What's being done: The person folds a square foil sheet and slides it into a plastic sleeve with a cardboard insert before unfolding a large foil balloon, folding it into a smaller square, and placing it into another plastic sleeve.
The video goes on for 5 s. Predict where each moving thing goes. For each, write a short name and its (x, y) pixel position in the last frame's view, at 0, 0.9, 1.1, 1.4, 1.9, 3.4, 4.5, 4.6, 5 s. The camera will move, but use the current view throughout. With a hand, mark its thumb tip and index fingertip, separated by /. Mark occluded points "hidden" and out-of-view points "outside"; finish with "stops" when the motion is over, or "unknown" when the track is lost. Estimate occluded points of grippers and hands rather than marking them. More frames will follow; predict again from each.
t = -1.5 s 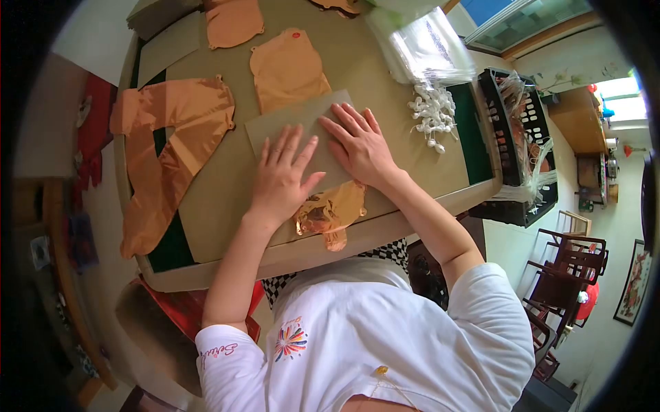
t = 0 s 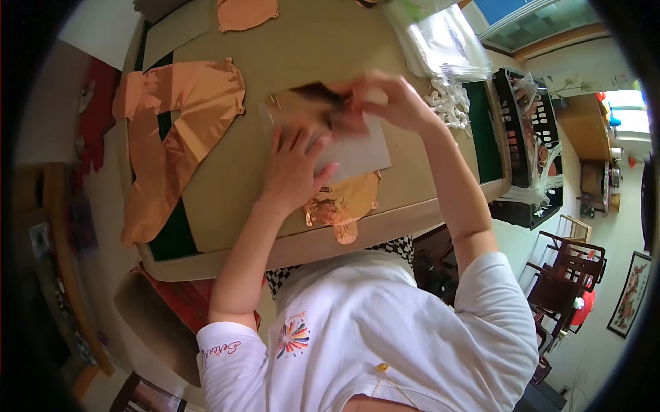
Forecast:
rose-gold foil balloon with a tab: (315, 107) (327, 149) (330, 150) (330, 150) (328, 152) (334, 151) (330, 128) (320, 129) (323, 97)
grey cardboard sheet: (344, 149) (380, 155) (380, 155) (380, 155) (380, 155) (380, 155) (455, 143) (414, 159) (341, 183)
left hand: (328, 172)/(323, 145) (331, 176)/(330, 137) (329, 175)/(324, 136) (313, 167)/(305, 130) (295, 120)/(287, 94) (306, 136)/(290, 100) (305, 111)/(282, 80) stops
right hand: (361, 98)/(355, 98) (325, 110)/(310, 88) (332, 123)/(315, 103) (335, 130)/(320, 110) (334, 133)/(318, 115) (387, 135)/(382, 119) (500, 98)/(494, 89) (466, 104)/(461, 96) (356, 150)/(348, 123)

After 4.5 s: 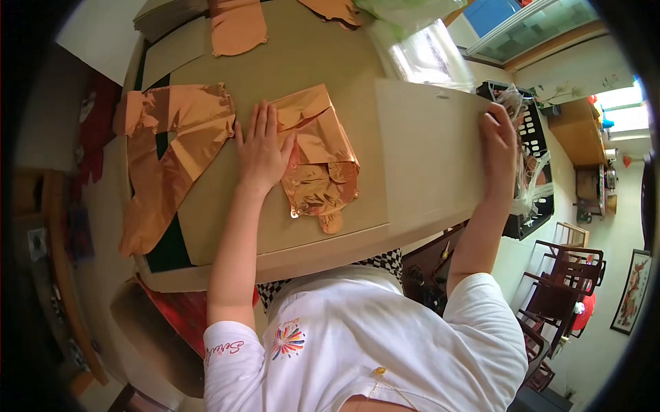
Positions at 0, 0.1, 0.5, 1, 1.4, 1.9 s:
rose-gold foil balloon with a tab: (315, 149) (305, 150) (308, 120) (303, 117) (303, 115) hidden
grey cardboard sheet: (431, 160) (392, 177) (324, 202) (327, 206) (338, 198) (338, 198)
left hand: (290, 134)/(269, 105) (290, 135)/(269, 104) (288, 132)/(268, 103) (315, 145)/(322, 124) (318, 147)/(324, 123) unknown
right hand: (475, 113)/(470, 104) (441, 121)/(436, 113) (337, 170)/(329, 145) (339, 167)/(330, 144) (363, 146)/(345, 127) (373, 128)/(341, 121)

